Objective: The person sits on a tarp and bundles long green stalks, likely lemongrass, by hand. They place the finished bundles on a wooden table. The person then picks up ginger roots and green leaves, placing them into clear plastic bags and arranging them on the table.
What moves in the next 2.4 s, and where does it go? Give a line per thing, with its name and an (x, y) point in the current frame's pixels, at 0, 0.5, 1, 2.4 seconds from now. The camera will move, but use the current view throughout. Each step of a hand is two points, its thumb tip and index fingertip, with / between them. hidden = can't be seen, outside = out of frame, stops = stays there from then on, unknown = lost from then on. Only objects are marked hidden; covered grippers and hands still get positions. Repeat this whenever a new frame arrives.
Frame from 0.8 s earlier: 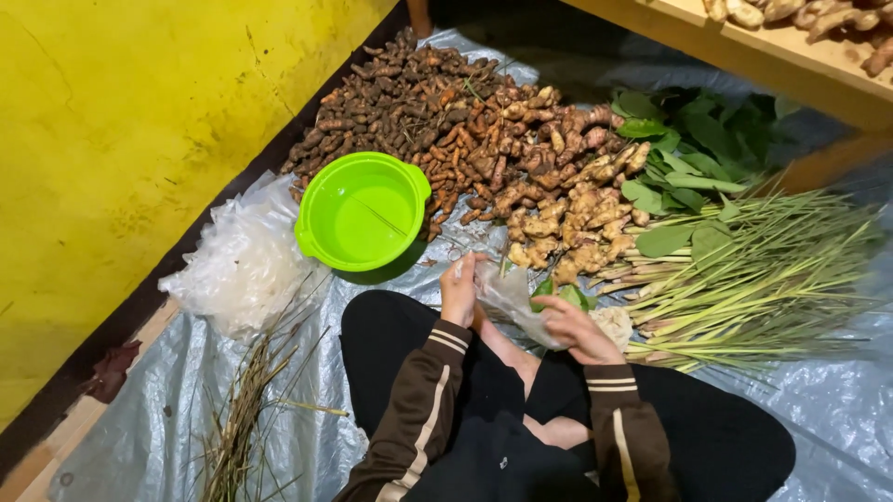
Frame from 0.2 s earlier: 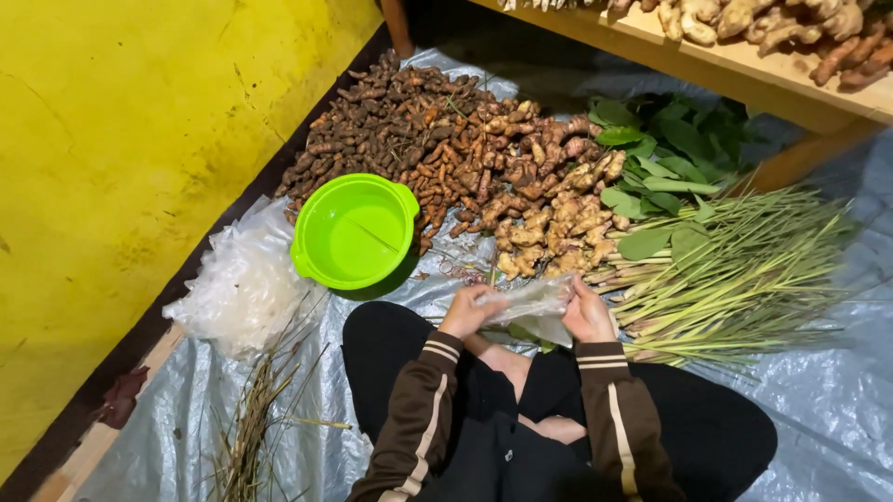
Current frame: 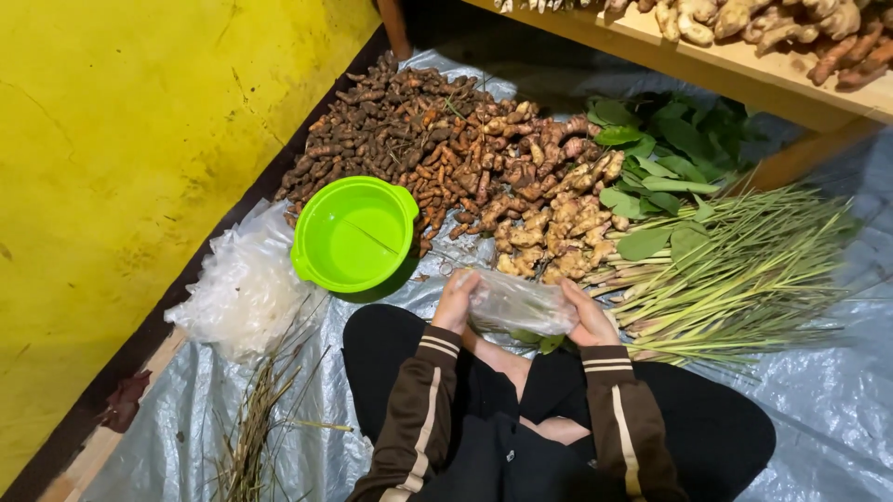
clear plastic bag: (519, 304) (518, 282) (515, 276) (533, 276)
left hand: (476, 271)/(475, 274) (488, 280)/(485, 272) (486, 294)/(482, 259) (500, 299)/(501, 265)
right hand: (564, 282)/(558, 276) (564, 279)/(554, 273) (545, 280)/(529, 259) outside

